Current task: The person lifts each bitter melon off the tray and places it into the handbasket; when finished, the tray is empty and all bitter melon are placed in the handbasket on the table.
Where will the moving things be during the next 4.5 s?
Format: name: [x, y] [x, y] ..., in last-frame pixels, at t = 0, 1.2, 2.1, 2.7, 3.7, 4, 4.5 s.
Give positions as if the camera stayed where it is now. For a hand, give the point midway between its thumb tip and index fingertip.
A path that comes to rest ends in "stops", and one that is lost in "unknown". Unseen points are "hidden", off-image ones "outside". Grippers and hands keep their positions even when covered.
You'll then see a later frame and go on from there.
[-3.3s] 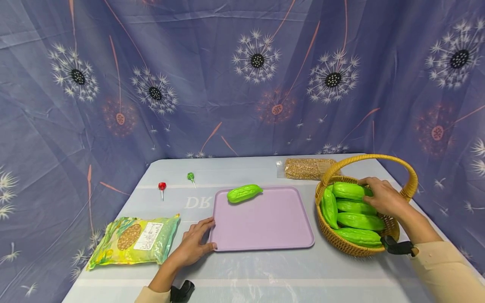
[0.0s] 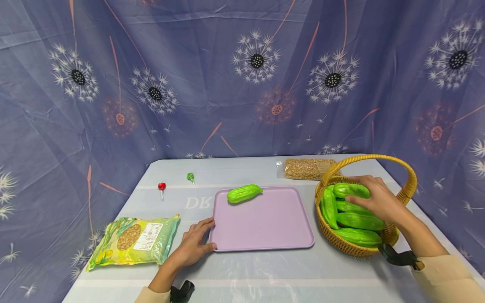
right hand: [349, 189] [299, 220] [266, 204] [257, 197] [247, 192] [246, 192] [243, 192]

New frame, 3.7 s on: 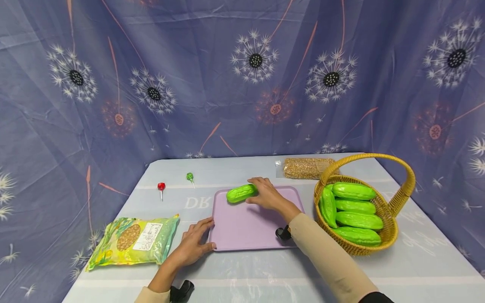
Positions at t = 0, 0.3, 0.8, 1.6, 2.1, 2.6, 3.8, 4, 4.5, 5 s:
green bitter melon: [243, 194] [243, 194] [242, 193] [241, 192] [243, 195] [247, 194] [273, 199] [281, 201] [304, 207] [324, 213]
right hand: [247, 192] [245, 192] [242, 191] [244, 193] [246, 194] [252, 194] [280, 199] [288, 202] [312, 207] [333, 214]

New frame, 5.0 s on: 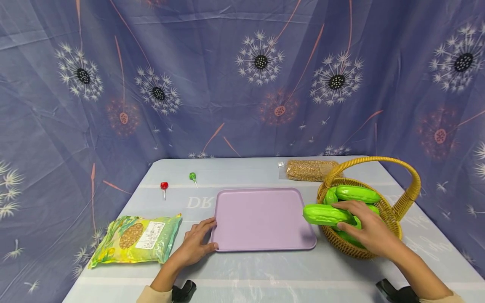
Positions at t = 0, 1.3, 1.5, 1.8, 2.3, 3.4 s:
green bitter melon: [328, 215] [359, 207] stops
right hand: [337, 217] [369, 209] [371, 209] [371, 209] [372, 209] [349, 211]

